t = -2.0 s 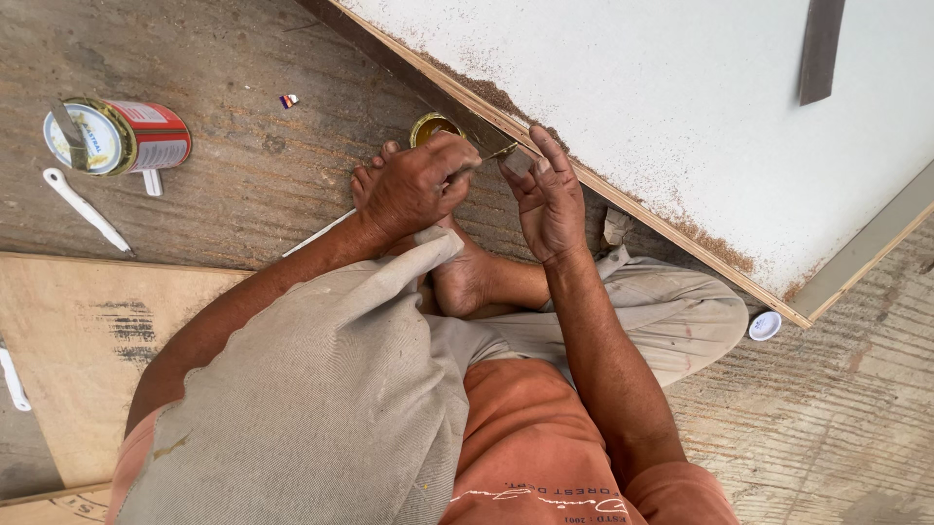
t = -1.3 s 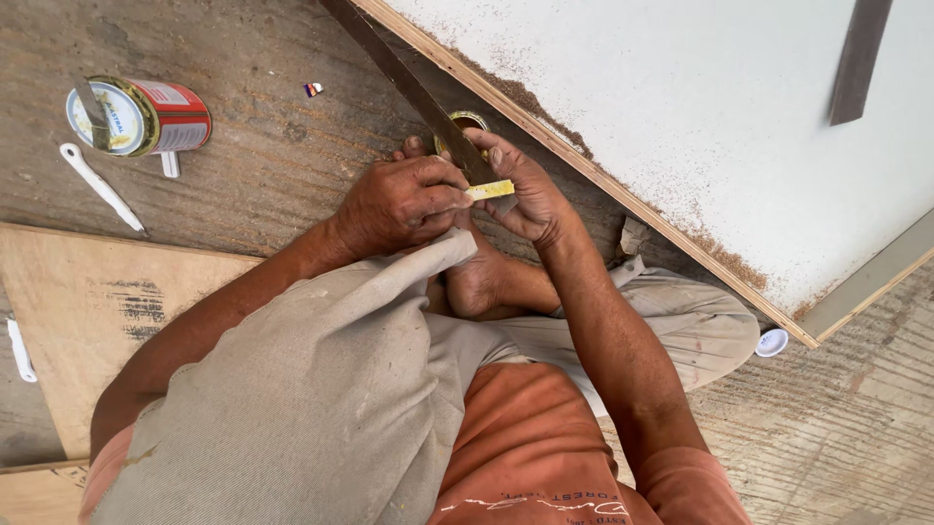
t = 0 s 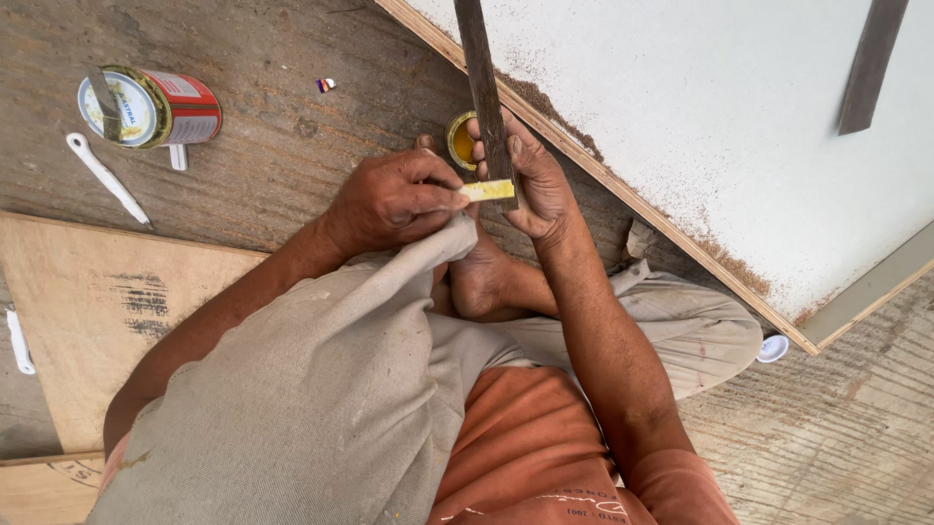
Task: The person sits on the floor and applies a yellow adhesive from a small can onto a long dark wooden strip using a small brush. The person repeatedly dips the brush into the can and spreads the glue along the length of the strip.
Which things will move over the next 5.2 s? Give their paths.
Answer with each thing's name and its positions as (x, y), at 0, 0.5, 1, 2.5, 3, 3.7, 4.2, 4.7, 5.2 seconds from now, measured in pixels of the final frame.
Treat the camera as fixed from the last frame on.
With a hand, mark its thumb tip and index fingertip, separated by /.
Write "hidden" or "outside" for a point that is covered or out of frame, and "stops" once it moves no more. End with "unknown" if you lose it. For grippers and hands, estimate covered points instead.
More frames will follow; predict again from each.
long dark wooden strip: (483, 85) (503, 85) (506, 86) (710, 26) (734, 63) (704, 60) (725, 42) (724, 48) (762, 78)
small flat glue applicator: (486, 191) (491, 221) (503, 186) (463, 150) (422, 132) (419, 128) (420, 126) (418, 128) (448, 143)
left hand: (461, 220)/(456, 209) (460, 231)/(460, 219) (473, 199)/(474, 181) (444, 164)/(447, 149) (405, 150)/(401, 131) (404, 145)/(400, 127) (403, 143)/(400, 124) (401, 144)/(399, 127) (421, 153)/(429, 139)
right hand: (515, 139)/(485, 110) (529, 142)/(499, 111) (530, 143)/(505, 115) (809, 125)/(760, 125) (814, 141)/(772, 134) (839, 143)/(795, 138) (826, 148)/(811, 141) (863, 160)/(820, 146) (764, 211)/(786, 198)

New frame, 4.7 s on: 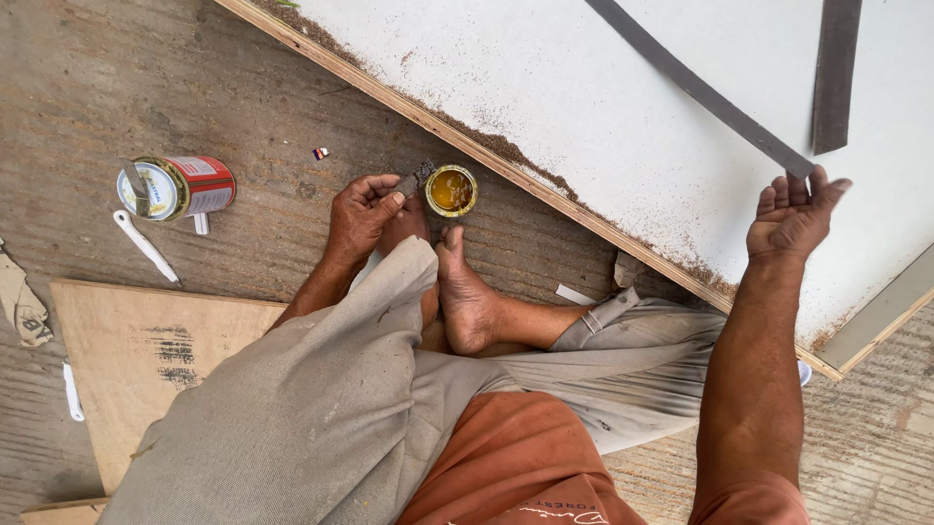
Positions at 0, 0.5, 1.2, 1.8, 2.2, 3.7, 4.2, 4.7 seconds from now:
long dark wooden strip: (692, 85) (680, 59) stops
small flat glue applicator: (413, 181) (438, 192) (433, 188) (430, 186) (424, 203) hidden hidden (265, 86)
left hand: (398, 196)/(396, 181) (414, 203)/(421, 190) (445, 190)/(447, 186) (415, 187)/(413, 179) (406, 193)/(403, 185) unknown
right hand: (856, 176)/(814, 165) (759, 233)/(779, 219) (452, 223)/(476, 154) (456, 223)/(480, 152) (458, 225)/(485, 154) (506, 237)/(515, 190) (508, 241)/(514, 195) (510, 243)/(515, 198)

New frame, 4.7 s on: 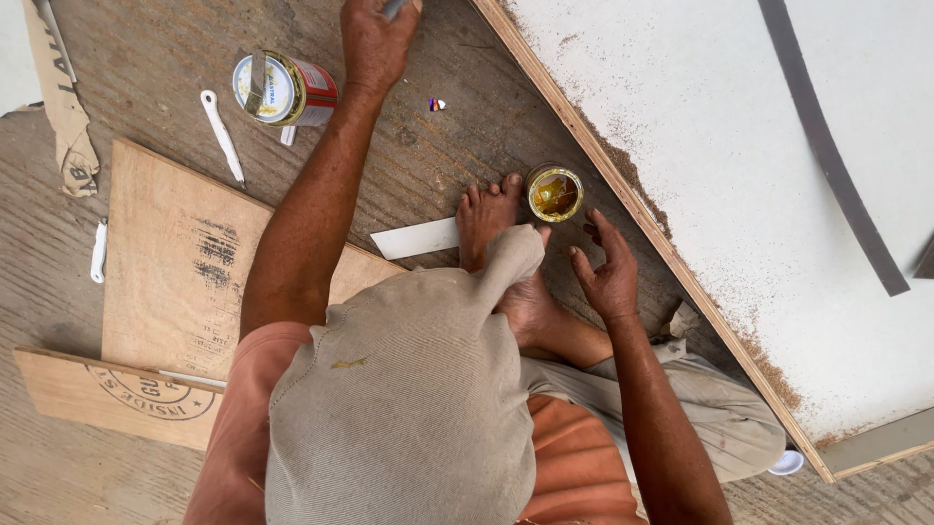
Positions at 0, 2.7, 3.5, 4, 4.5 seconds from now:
right hand: (569, 251)/(593, 209) (564, 227)/(575, 188) (559, 218)/(564, 183) (558, 193)/(563, 157) (560, 236)/(569, 200)

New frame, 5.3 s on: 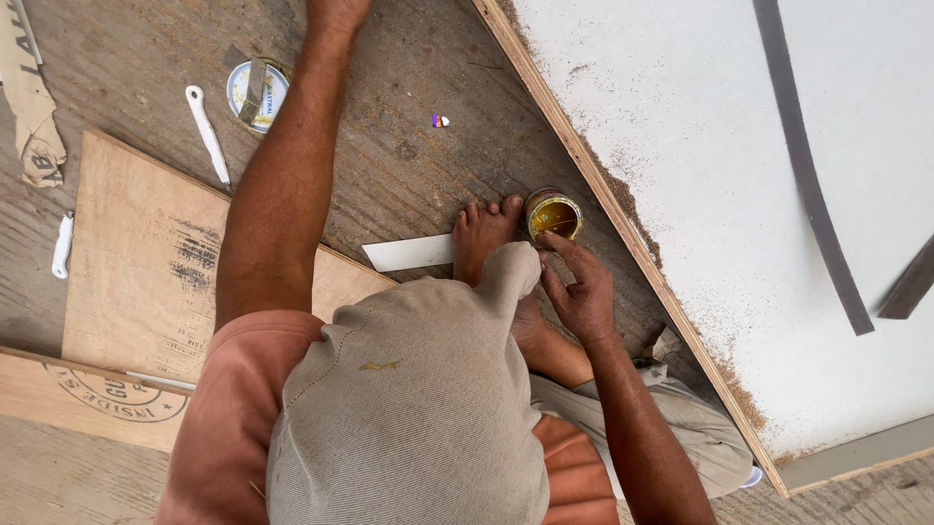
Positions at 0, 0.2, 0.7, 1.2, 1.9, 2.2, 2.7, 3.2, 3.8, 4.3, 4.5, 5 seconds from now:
small flat glue applicator: hidden hidden hidden hidden hidden hidden hidden (477, 26) (498, 64) (457, 22) (440, 4) (501, 52)
left hand: (490, 210)/(471, 181) (487, 207)/(467, 176) (495, 221)/(475, 186) (494, 230)/(472, 193) (503, 241)/(482, 199) (499, 226)/(477, 180) (505, 234)/(483, 184) (522, 259)/(502, 204) (477, 86)/(483, 78) outside outside (485, 68)/(484, 54)

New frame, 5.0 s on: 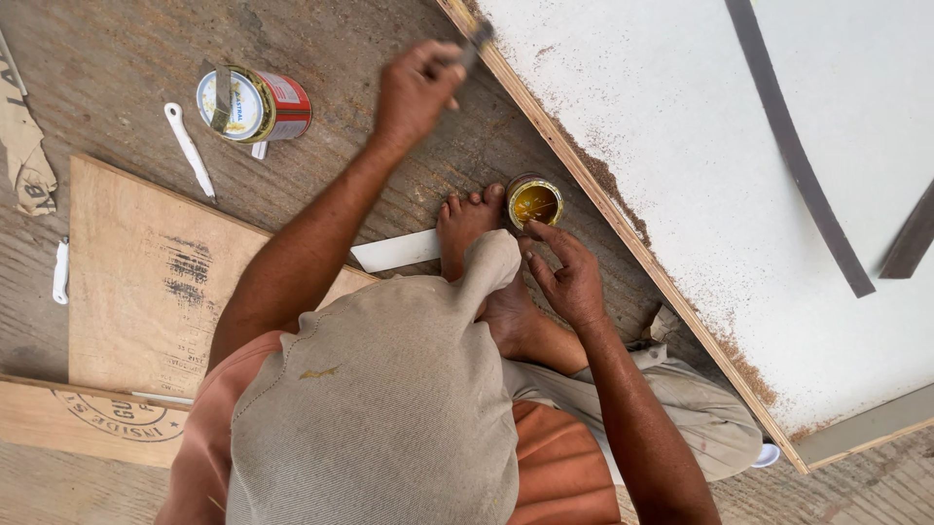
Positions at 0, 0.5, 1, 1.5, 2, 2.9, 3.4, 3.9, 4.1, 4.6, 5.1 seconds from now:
small flat glue applicator: (473, 45) (499, 85) (486, 74) (484, 72) (477, 35) (498, 85) (489, 74) (450, 21) outside (494, 84) (495, 89)
left hand: (458, 63)/(456, 49) (480, 94)/(476, 76) (470, 94)/(467, 85) (466, 90)/(467, 83) (459, 50)/(462, 45) (478, 89)/(469, 87) (476, 85)/(466, 79) (437, 10)/(428, 5) (428, 6)/(420, 3) (482, 94)/(475, 89) (483, 102)/(477, 96)

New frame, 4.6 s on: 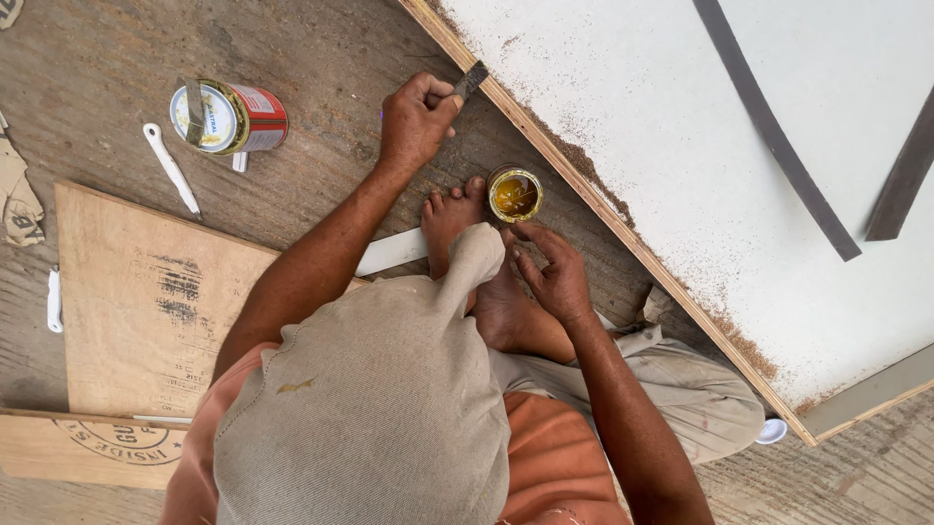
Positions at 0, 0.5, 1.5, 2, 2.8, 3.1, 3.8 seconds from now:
small flat glue applicator: (468, 82) (471, 87) hidden hidden (477, 178) (479, 179) (484, 190)
small open can of yellow adhesive: (514, 195) (514, 195) (514, 195) (512, 193) (505, 193) (521, 197) (615, 169)
left hand: (458, 93)/(451, 89) (460, 101)/(453, 95) (497, 184)/(492, 182) (493, 188)/(494, 185) (455, 174)/(457, 160) (455, 168)/(457, 162) (461, 167)/(463, 161)
right hand: (512, 254)/(516, 225) (516, 248)/(522, 217) (516, 230)/(541, 181) (497, 223)/(525, 172) (491, 227)/(522, 172) (506, 228)/(545, 180) (596, 198)/(652, 153)

